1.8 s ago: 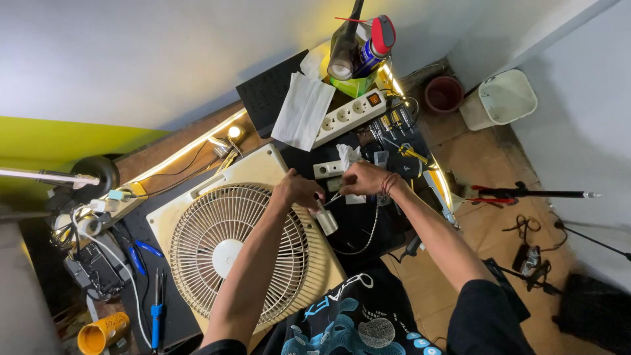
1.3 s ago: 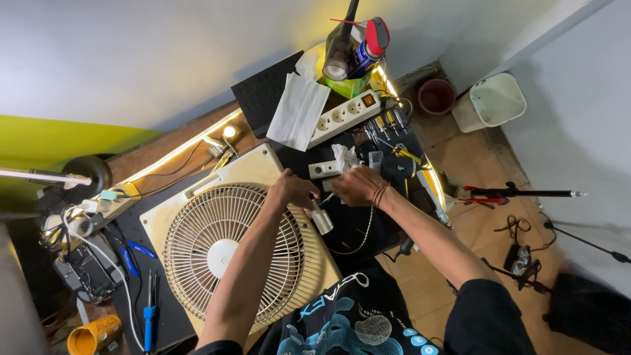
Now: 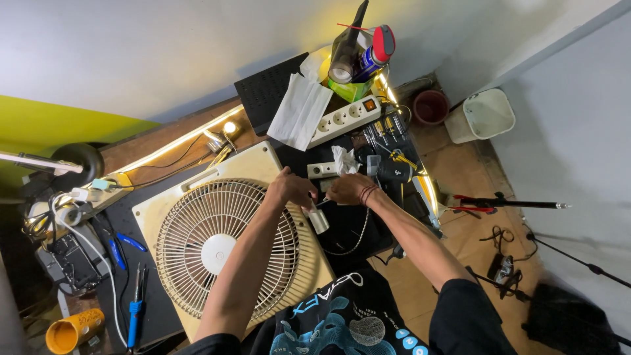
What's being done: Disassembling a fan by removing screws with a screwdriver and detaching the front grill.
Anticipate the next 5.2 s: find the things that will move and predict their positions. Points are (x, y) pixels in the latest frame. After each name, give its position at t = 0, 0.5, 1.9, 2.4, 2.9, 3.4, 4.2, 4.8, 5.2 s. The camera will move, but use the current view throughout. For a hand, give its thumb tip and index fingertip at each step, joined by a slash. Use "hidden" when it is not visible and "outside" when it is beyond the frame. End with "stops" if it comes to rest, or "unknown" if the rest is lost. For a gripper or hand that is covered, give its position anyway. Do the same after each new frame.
cream box fan: (232, 248) (232, 248) (232, 248) (232, 248) (232, 248) (232, 248) (218, 251) (213, 257) (207, 255)
yellow and black screwdriver: (326, 199) (328, 192) (298, 163) (168, 232) (92, 306) (113, 293) (126, 324) (126, 326) (116, 342)
white plastic fan foot: (321, 171) (321, 171) (299, 171) (184, 229) (101, 294) (132, 277) (143, 283) (135, 291) (103, 334)
left hand: (311, 212)/(317, 199) (302, 198)/(306, 185) (288, 170)/(282, 155) (185, 224)/(190, 223) (108, 291)/(119, 279) (137, 281)/(134, 277) (152, 289)/(144, 283) (139, 295)/(133, 292) (96, 339)/(102, 328)
right hand: (327, 197)/(341, 201) (336, 172)/(362, 188) (289, 188)/(299, 165) (156, 259)/(169, 233) (97, 333)/(85, 302) (109, 312)/(109, 299) (120, 333)/(128, 326) (122, 340)/(129, 330) outside/(107, 339)

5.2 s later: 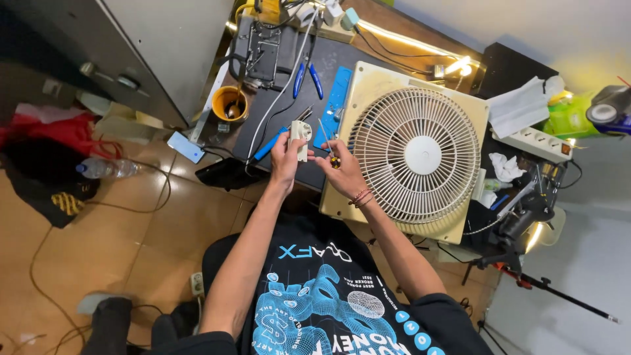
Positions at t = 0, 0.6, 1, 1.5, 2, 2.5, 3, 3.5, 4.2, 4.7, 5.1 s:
cream box fan: (409, 153) (409, 153) (409, 153) (402, 153) (402, 153) (419, 150) (461, 148) (501, 132) (571, 134) (601, 144) (598, 152)
yellow and black screwdriver: (332, 156) (307, 158) (325, 151) (370, 151) (392, 152) (418, 154) (430, 170) (519, 178) outside outside outside
white plastic fan foot: (300, 139) (286, 147) (297, 137) (323, 126) (330, 128) (366, 107) (450, 108) (536, 85) (627, 94) outside outside
left hand: (305, 139)/(301, 134) (283, 143)/(288, 142) (297, 135)/(299, 134) (344, 143)/(320, 126) (351, 146)/(329, 125) (381, 130)/(363, 100) (457, 139)/(449, 103) (523, 109)/(536, 79) (598, 126)/(629, 83) outside outside
right hand: (317, 158)/(323, 147) (293, 160)/(295, 145) (311, 151)/(317, 141) (350, 162)/(367, 151) (352, 172)/(404, 155) (368, 169)/(414, 151) (411, 193)/(438, 187) (462, 186)/(502, 193) (595, 185)/outside outside outside

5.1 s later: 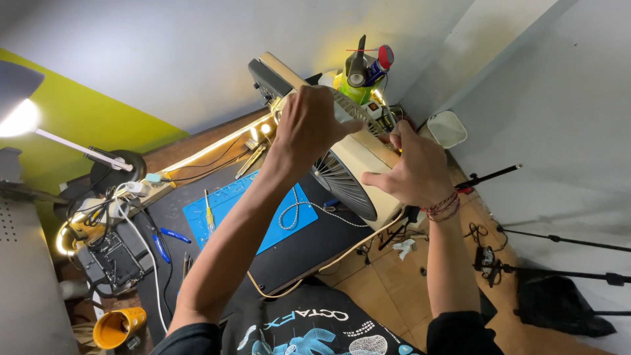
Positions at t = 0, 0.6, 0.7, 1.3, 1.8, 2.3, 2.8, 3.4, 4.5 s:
yellow and black screwdriver: (395, 133) (405, 120) (407, 117) (388, 83) (385, 94) (402, 70) (390, 38) (363, 15) (347, 24)
white plastic fan foot: (338, 110) (335, 107) (337, 101) (351, 89) (347, 99) stops
left hand: (357, 122)/(328, 111) (316, 115)/(325, 100) (322, 105)/(326, 94) (339, 96)/(342, 82) (334, 99)/(337, 91) (334, 83)/(339, 88) (333, 91)/(344, 72) (331, 95)/(340, 73) (333, 97)/(340, 71)
right hand: (359, 177)/(396, 152) (364, 165)/(405, 144) (370, 163)/(407, 139) (359, 105)/(384, 95) (354, 116)/(384, 104) (397, 74)/(381, 70) (384, 50)/(374, 45) outside (338, 17)/(351, 11)

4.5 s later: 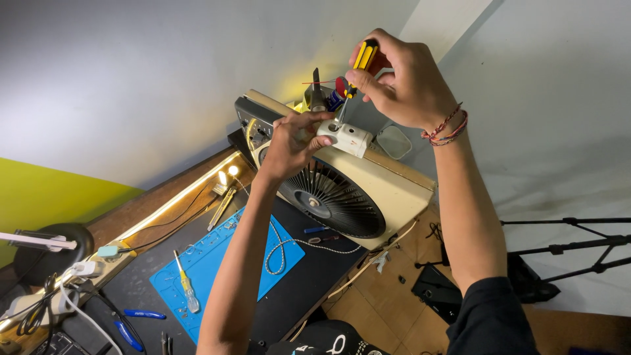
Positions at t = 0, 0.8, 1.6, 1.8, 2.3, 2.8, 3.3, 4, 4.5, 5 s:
yellow and black screwdriver: (356, 79) (345, 71) (338, 75) (339, 76) (334, 75) (346, 89) (343, 98) (345, 102) (342, 108) (343, 115)
white plastic fan foot: (345, 138) (336, 119) (319, 106) (318, 104) (326, 102) (348, 148) (353, 152) (354, 149) (357, 145) (357, 143)
left hand: (333, 143)/(333, 117) (328, 141)/(328, 118) (321, 144)/(321, 122) (321, 144)/(321, 120) (328, 137)/(325, 119) (341, 128)/(338, 136) (336, 128)/(335, 136) (336, 129)/(341, 129) (341, 123)/(341, 122) (339, 131)/(340, 132)
right hand: (349, 74)/(357, 66) (348, 70)/(345, 45) (346, 72)/(346, 48) (348, 72)/(349, 49) (330, 83)/(331, 55) (344, 87)/(341, 84) (349, 103)/(347, 90) (342, 103)/(356, 97) (343, 98)/(345, 89) (334, 99)/(351, 87)

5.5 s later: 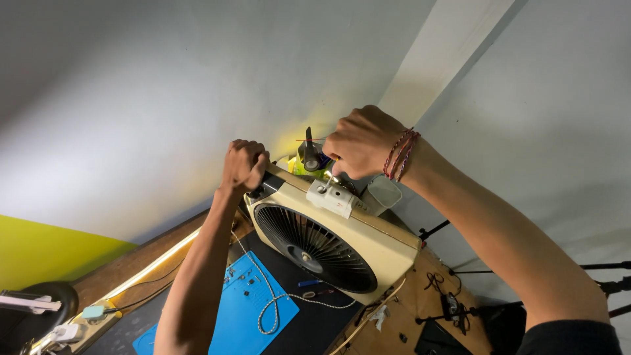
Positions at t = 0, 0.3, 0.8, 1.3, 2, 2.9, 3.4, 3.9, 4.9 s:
yellow and black screwdriver: (330, 177) (336, 168) (340, 164) (339, 163) (338, 161) (341, 156) (348, 152) (349, 148) (342, 164)
white plastic fan foot: (331, 198) (331, 198) (331, 198) (331, 198) (346, 177) (342, 180) (345, 181) (344, 180) (335, 184)
left hand: (265, 157)/(262, 166) (271, 153)/(266, 160) (306, 172)/(296, 174) (301, 170)/(292, 177) (329, 183)/(331, 173) (337, 180)/(341, 165) (339, 179)/(343, 165) (334, 178)/(341, 166) (335, 187)/(338, 172)
right hand: (335, 173)/(352, 162) (335, 164)/(356, 154) (344, 156)/(365, 150) (340, 157)/(361, 152) (338, 154)/(346, 146) (350, 151)/(358, 142) (359, 155)/(361, 146) (362, 152)/(355, 141) (346, 156)/(341, 161)

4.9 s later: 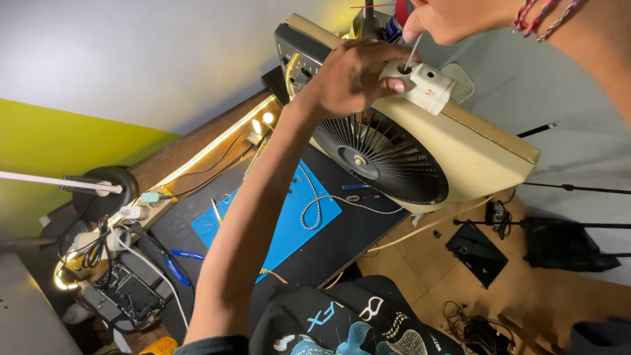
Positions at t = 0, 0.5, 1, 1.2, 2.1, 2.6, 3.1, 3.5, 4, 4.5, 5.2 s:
yellow and black screwdriver: (416, 44) (415, 36) (414, 25) (414, 29) (417, 35) (429, 23) (411, 41) (416, 41) (421, 45) (399, 62) (440, 5)
left hand: (406, 84)/(415, 58) (406, 91)/(416, 65) (398, 90)/(415, 62) (407, 92)/(413, 64) (406, 92)/(414, 59) (406, 89)/(420, 57) (406, 95)/(420, 62) (399, 93)/(411, 60) (405, 92)/(419, 60) (402, 96)/(405, 77) (400, 89)/(413, 59)

